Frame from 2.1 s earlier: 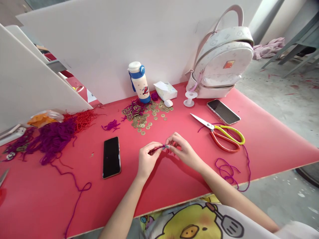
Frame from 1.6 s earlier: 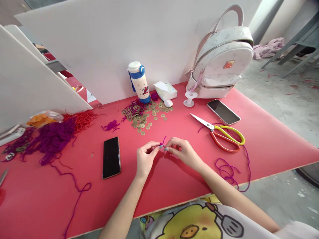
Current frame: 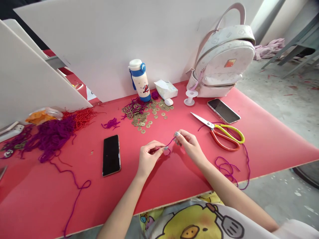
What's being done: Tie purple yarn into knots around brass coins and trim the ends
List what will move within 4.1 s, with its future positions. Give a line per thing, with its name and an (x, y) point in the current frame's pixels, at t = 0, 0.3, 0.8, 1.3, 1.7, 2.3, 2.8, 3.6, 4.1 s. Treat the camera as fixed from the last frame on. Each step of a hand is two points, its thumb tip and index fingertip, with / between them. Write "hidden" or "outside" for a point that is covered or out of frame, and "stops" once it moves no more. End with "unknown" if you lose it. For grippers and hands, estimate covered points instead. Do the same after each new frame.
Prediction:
left hand: (167, 146)/(167, 149) (162, 144)/(162, 147) (171, 151)/(170, 154) (163, 144)/(162, 147) (164, 144)/(164, 147) (161, 142)/(159, 142) (159, 141)/(158, 142) (163, 144)/(163, 146) (167, 146)/(170, 148)
right hand: (175, 133)/(176, 142) (164, 146)/(165, 152) (168, 143)/(166, 147) (164, 147)/(165, 151) (168, 143)/(169, 149) (165, 150)/(163, 153) (165, 151)/(161, 152) (166, 151)/(164, 156) (172, 141)/(172, 148)

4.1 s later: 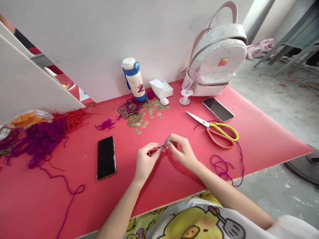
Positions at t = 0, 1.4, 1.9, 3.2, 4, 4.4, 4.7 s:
right hand: (167, 141)/(168, 149) (163, 154)/(166, 152) (166, 141)/(166, 142) (164, 152)/(163, 156) (172, 139)/(177, 148) (172, 138)/(174, 145) (162, 151)/(163, 153)

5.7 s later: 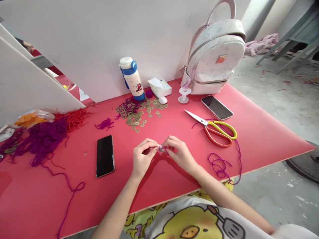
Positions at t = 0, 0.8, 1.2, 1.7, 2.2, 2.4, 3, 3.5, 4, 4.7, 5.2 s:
knotted purple yarn with brass coin: (158, 147) (160, 150) (164, 150) (158, 150) (155, 147) (155, 147) (159, 148) (161, 148) (158, 147) stops
left hand: (160, 146)/(160, 149) (164, 149)/(163, 152) (166, 153)/(166, 155) (160, 145)/(159, 147) (158, 144)/(159, 146) (158, 144)/(158, 146) (160, 148)/(163, 149) (162, 148)/(164, 150) (158, 148)/(162, 149) (161, 147)/(163, 148) (159, 146)/(160, 148)
right hand: (162, 147)/(162, 152) (162, 144)/(166, 152) (163, 144)/(168, 150) (162, 149)/(162, 153) (160, 151)/(158, 153) (161, 151)/(157, 154) (165, 144)/(162, 149) (167, 143)/(167, 148) (163, 144)/(162, 146) (166, 143)/(164, 145) (160, 147)/(161, 153)

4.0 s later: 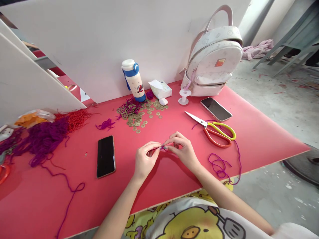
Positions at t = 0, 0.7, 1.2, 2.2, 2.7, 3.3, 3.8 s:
left hand: (160, 148)/(163, 149) (162, 147)/(164, 148) (160, 146)/(161, 148) (164, 149)/(161, 151) (165, 151)/(164, 149) (158, 145)/(159, 148) (162, 148)/(160, 154)
right hand: (164, 144)/(163, 146) (167, 143)/(165, 145) (161, 147)/(162, 153) (165, 143)/(167, 152) (170, 140)/(173, 150) (162, 148)/(159, 152) (165, 145)/(165, 150)

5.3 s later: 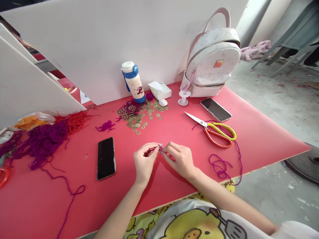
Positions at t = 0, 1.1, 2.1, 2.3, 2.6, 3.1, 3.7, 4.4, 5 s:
right hand: (164, 150)/(161, 154) (163, 149)/(161, 151) (167, 143)/(165, 146) (165, 145)/(164, 147) (165, 146)/(164, 148) (167, 145)/(165, 148) (167, 144)/(164, 147) (168, 144)/(167, 147) (163, 149)/(163, 153)

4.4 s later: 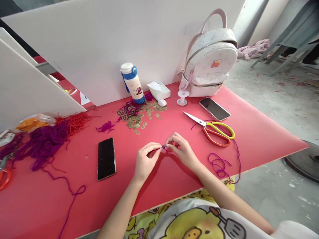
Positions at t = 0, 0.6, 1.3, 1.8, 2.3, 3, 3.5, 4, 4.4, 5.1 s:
knotted purple yarn with brass coin: (160, 147) (158, 148) (158, 150) (160, 150) (163, 152) (163, 160) (174, 160) (171, 163) (164, 168) (169, 165)
left hand: (161, 148)/(163, 150) (159, 148)/(160, 148) (161, 149)/(162, 149) (162, 150)/(163, 143) (155, 156)/(161, 148) (158, 180)/(165, 170) (176, 157)/(177, 160) (174, 164)/(172, 163) (166, 167)/(165, 166) (171, 163)/(171, 165)
right hand: (167, 144)/(166, 147) (162, 148)/(162, 152) (165, 146)/(164, 150) (170, 142)/(172, 149) (175, 144)/(177, 147) (178, 157)/(178, 159) (181, 155)/(177, 156) (176, 157)/(173, 159) (174, 162)/(171, 164) (172, 168)/(173, 173)

